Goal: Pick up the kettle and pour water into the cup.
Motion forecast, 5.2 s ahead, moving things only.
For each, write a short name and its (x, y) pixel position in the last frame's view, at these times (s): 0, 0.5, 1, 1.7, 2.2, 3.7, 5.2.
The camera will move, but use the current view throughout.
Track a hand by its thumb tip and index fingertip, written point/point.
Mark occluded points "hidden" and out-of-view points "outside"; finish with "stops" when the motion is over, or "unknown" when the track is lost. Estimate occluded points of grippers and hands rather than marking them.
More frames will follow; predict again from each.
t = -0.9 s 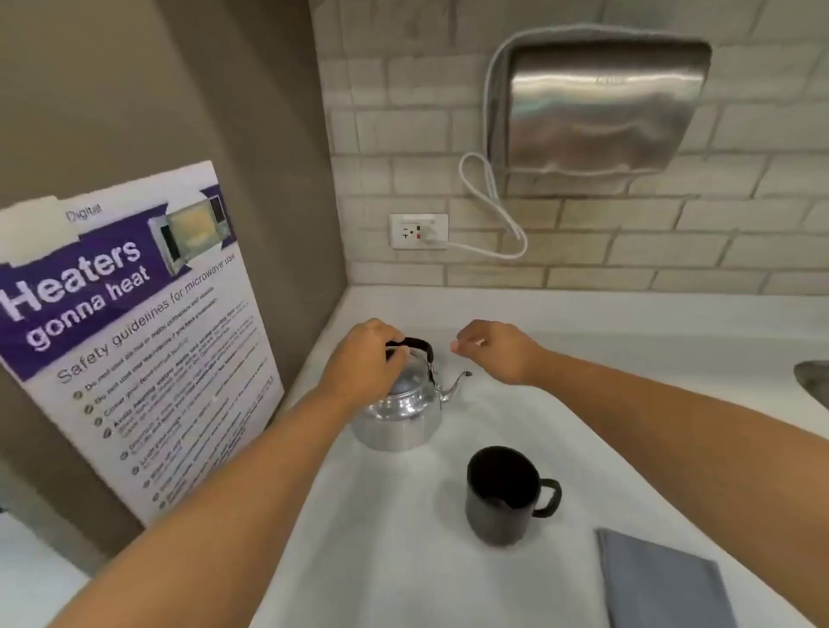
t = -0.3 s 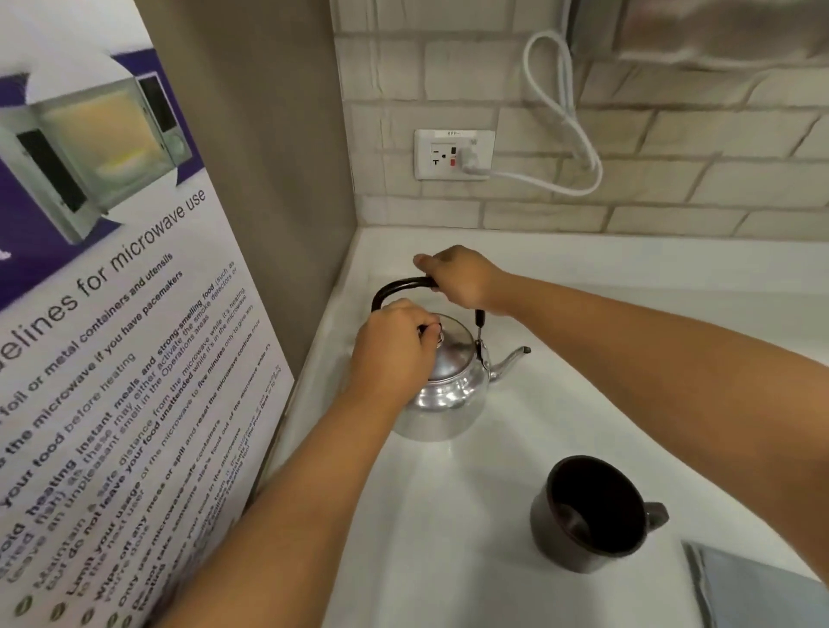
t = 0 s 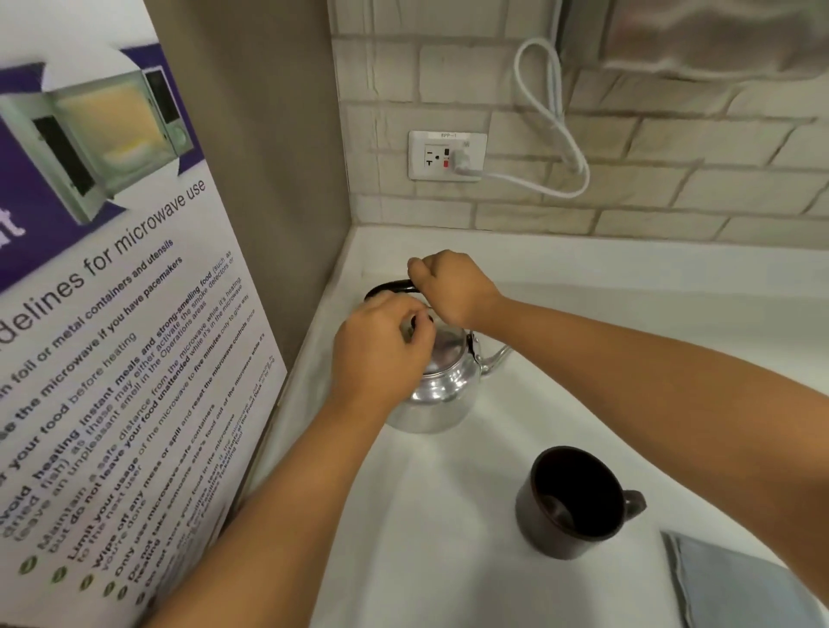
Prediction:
silver kettle with black handle: (434, 370) (452, 352) (444, 436) (471, 461) (489, 443) (504, 417) (451, 376)
left hand: (418, 312)/(423, 314) (385, 181)/(388, 262) (381, 271)/(374, 345) (455, 302)/(431, 374) (528, 265)/(485, 323) (601, 223)/(522, 272) (393, 249)/(376, 290)
right hand: (414, 261)/(436, 291) (446, 170)/(456, 231) (619, 430)/(616, 472) (612, 426)/(627, 474) (609, 426)/(627, 475) (612, 428)/(628, 478) (542, 256)/(541, 302)

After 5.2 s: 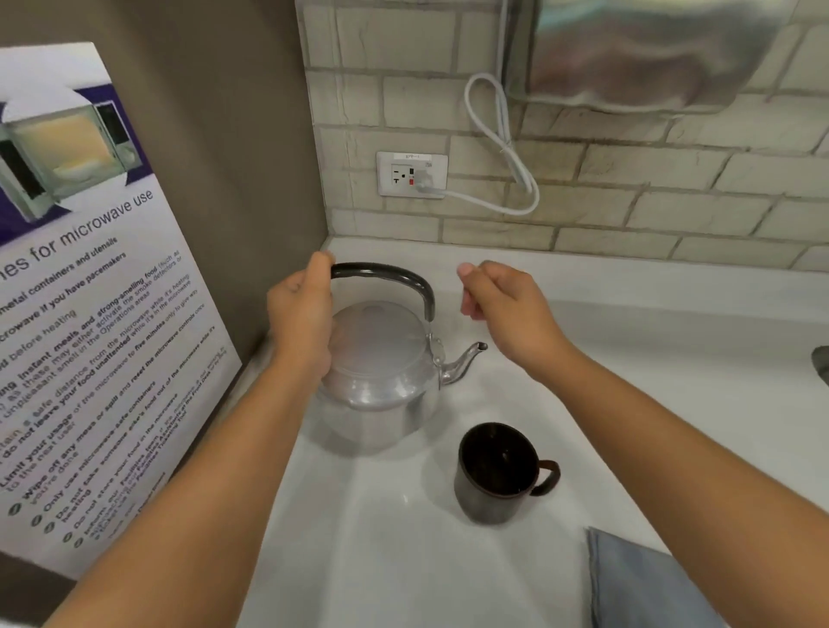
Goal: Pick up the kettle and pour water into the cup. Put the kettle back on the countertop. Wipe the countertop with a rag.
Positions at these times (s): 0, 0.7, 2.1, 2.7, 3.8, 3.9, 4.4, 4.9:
gray folded rag: (648, 585) (648, 585) (648, 585) (556, 437) (418, 559) (399, 532) (392, 459) (357, 540)
left hand: (333, 255)/(316, 290) (350, 274)/(342, 309) (403, 391)/(385, 400) (416, 510)/(397, 463) (417, 604)/(416, 540) (393, 562)/(396, 500) (424, 483)/(419, 438) (401, 573)/(393, 510)
right hand: (464, 265)/(465, 306) (402, 290)/(418, 309) (578, 418)/(571, 420) (548, 453)/(546, 410) outside/(486, 560) outside/(561, 562) (554, 607)/(578, 538) (558, 610)/(581, 539)

